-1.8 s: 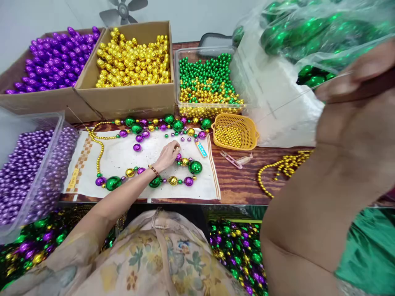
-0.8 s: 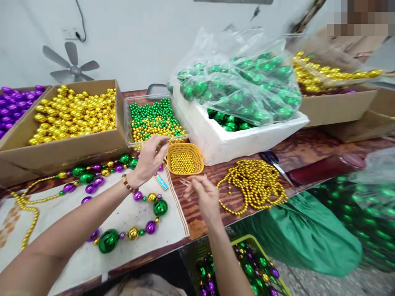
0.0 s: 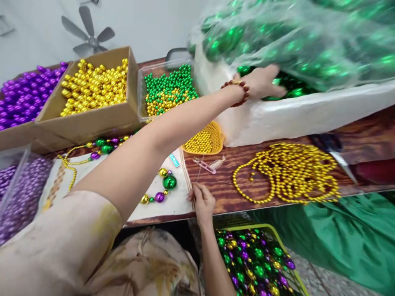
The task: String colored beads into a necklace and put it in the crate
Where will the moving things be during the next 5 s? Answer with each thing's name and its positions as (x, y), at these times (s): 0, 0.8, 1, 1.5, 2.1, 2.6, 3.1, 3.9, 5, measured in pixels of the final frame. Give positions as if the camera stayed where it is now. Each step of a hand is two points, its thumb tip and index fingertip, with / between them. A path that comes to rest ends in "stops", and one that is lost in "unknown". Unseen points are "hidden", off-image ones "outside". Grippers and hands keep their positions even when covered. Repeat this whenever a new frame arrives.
long beading needle: (199, 171) (113, 121) (116, 138) (125, 144) (117, 175) (118, 176) (119, 172) (130, 165) (120, 163)
large green bead: hidden (108, 154) (100, 159) (111, 163) (98, 152) (98, 153) (94, 159) (132, 171) (128, 174)
left hand: (282, 81)/(261, 84) (101, 153)/(110, 150) (100, 161)/(102, 149) (116, 165)/(112, 153) (87, 145)/(96, 145) (88, 145)/(97, 145) (86, 154)/(96, 150) (128, 157)/(132, 156) (101, 150)/(103, 150)
right hand: (195, 186)/(190, 186) (112, 141)/(110, 136) (116, 158)/(118, 157) (123, 162)/(126, 164) (123, 188)/(121, 188) (124, 189)/(122, 189) (121, 181)/(120, 183) (133, 179)/(135, 183) (131, 181)/(135, 186)

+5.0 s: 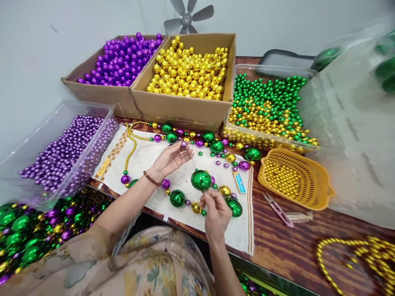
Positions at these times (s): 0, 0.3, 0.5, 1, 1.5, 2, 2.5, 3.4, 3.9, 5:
long beading needle: (194, 164) (194, 164) (194, 164) (191, 166) (197, 160) (203, 163) (214, 169) (205, 162) (193, 154) hidden
large green bead: (201, 180) (201, 180) (200, 181) (197, 181) (201, 179) (205, 180) (212, 187) (209, 170) (198, 162) (202, 182)
small light purple bead: (184, 145) (182, 146) (182, 146) (182, 148) (198, 167) (205, 170) (219, 178) (210, 158) (195, 153) (213, 164)
left hand: (184, 143)/(186, 143) (182, 143)/(184, 143) (182, 143)/(185, 144) (182, 142)/(187, 146) (185, 159)/(189, 160) (179, 138)/(180, 138) (249, 126)/(254, 131) (204, 124)/(223, 138) (196, 146)/(195, 147) (191, 82)/(193, 85)
right hand: (205, 191)/(204, 196) (205, 191)/(203, 196) (205, 191)/(202, 197) (203, 192)/(201, 197) (200, 187)/(200, 191) (206, 189)/(204, 193) (216, 192)/(211, 196) (216, 181)/(212, 185) (200, 172)/(198, 174) (230, 138)/(221, 143)

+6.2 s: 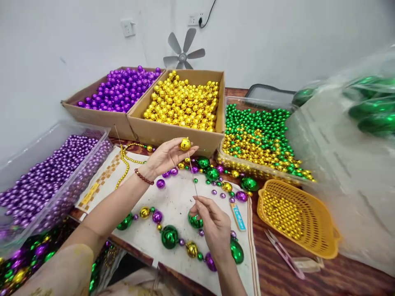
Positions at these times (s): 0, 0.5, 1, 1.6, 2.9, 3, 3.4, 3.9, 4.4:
long beading needle: (193, 175) (185, 191) (187, 191) (208, 183) (184, 190) (183, 190) (186, 184) (190, 184) (179, 187)
medium gold bead: (185, 145) (178, 158) (182, 165) (207, 200) (191, 207) (190, 207) (190, 201) (192, 204) (187, 210)
small green bead: (196, 181) (196, 181) (196, 181) hidden (175, 172) (175, 172) (188, 190) (190, 192) (182, 197)
medium purple bead: (161, 183) (161, 183) (161, 183) (161, 183) (161, 183) (161, 183) (161, 183) (162, 179) (171, 166)
left hand: (183, 140)/(187, 140) (174, 154)/(179, 153) (182, 164)/(183, 158) (195, 184)/(198, 187) (175, 169)/(179, 166) (176, 170)/(180, 166) (163, 176)/(163, 173) (164, 181)/(164, 174) (168, 161)/(173, 156)
right hand: (198, 201)/(192, 200) (189, 213)/(184, 208) (189, 211)/(184, 208) (206, 213)/(202, 210) (195, 220)/(190, 219) (194, 220)/(190, 219) (192, 212)/(189, 212) (191, 217)/(189, 217) (188, 222)/(185, 223)

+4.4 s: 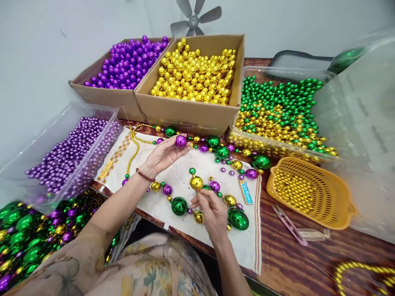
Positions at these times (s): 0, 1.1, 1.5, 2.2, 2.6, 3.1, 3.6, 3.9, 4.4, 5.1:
long beading needle: (189, 163) (192, 161) (195, 161) (239, 153) (236, 165) (237, 164) (240, 160) (233, 148) (186, 148) (173, 147)
medium gold bead: (197, 183) (197, 178) (196, 175) (226, 182) (219, 192) (218, 191) (223, 192) (226, 188) (201, 181) (189, 176)
small green bead: (193, 171) (194, 167) (195, 162) (233, 172) (227, 183) (227, 182) (231, 180) (228, 173) (194, 167) (182, 163)
medium purple bead: (181, 141) (188, 148) (195, 153) (238, 160) (235, 173) (235, 172) (238, 168) (233, 159) (188, 156) (176, 153)
small gold bead: hidden hidden hidden hidden hidden hidden hidden (236, 127) (182, 131) (168, 133)
left hand: (179, 137)/(183, 132) (187, 145)/(190, 140) (195, 151)/(200, 144) (245, 128)/(252, 129) (259, 124)/(263, 127) (256, 134)/(259, 135) (283, 126)/(287, 125) (236, 123)/(241, 125) (181, 126)/(187, 128) (167, 130)/(170, 129)
right hand: (198, 193)/(195, 194) (199, 187)/(196, 188) (199, 188)/(196, 186) (228, 188)/(227, 191) (231, 197)/(226, 200) (233, 198)/(226, 201) (238, 202)/(230, 205) (233, 202)/(228, 206) (198, 193)/(196, 198) (183, 184)/(182, 189)

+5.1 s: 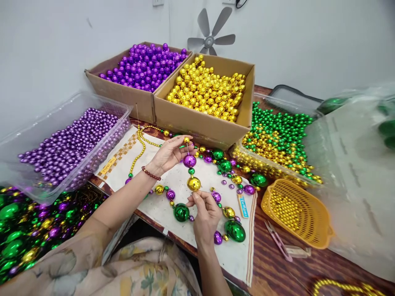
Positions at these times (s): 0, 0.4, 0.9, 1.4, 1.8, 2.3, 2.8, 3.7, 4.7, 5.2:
long beading needle: (188, 155) (192, 161) (217, 160) (228, 158) (251, 149) (273, 140) hidden hidden hidden hidden
medium gold bead: (194, 184) (194, 175) (194, 178) (191, 182) (197, 194) (197, 198) (190, 181) (187, 182) stops
small green bead: (191, 171) (192, 164) hidden hidden hidden hidden hidden (180, 179) stops
medium purple bead: (189, 161) (192, 154) (207, 168) (204, 176) (204, 176) hidden hidden (175, 174) stops
small gold bead: (187, 141) (191, 144) (215, 163) hidden hidden hidden hidden hidden hidden hidden
left hand: (186, 137)/(190, 138) (192, 141)/(195, 142) (217, 156)/(219, 150) (215, 167)/(214, 171) (216, 168)/(213, 172) (218, 179)/(220, 180) (194, 171)/(196, 172) (170, 165)/(170, 167) outside outside
right hand: (195, 192)/(192, 197) (194, 181)/(192, 184) (218, 162)/(215, 161) (237, 149)/(233, 153) (226, 154)/(226, 159) (245, 159)/(245, 162) (288, 157)/(284, 160) (244, 175)/(243, 167) unknown

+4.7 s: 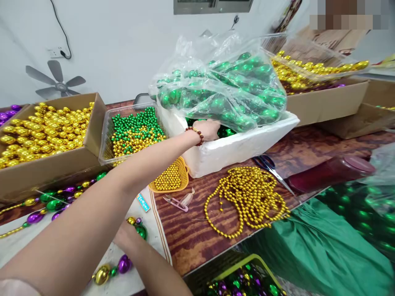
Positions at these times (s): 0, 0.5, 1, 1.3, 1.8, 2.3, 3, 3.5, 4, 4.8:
long beading needle: hidden hidden (48, 188) (30, 200) (24, 233) (18, 257) (22, 252) (0, 223) (33, 210) (48, 199)
large green bead: hidden (169, 141) (23, 236) (5, 240) outside outside outside outside (47, 226) (53, 222)
left hand: (215, 139)/(217, 132) (168, 135)/(171, 135) (29, 241)/(34, 217) (18, 243)/(1, 219) outside outside outside outside (4, 273)/(12, 269) (65, 219)/(66, 211)

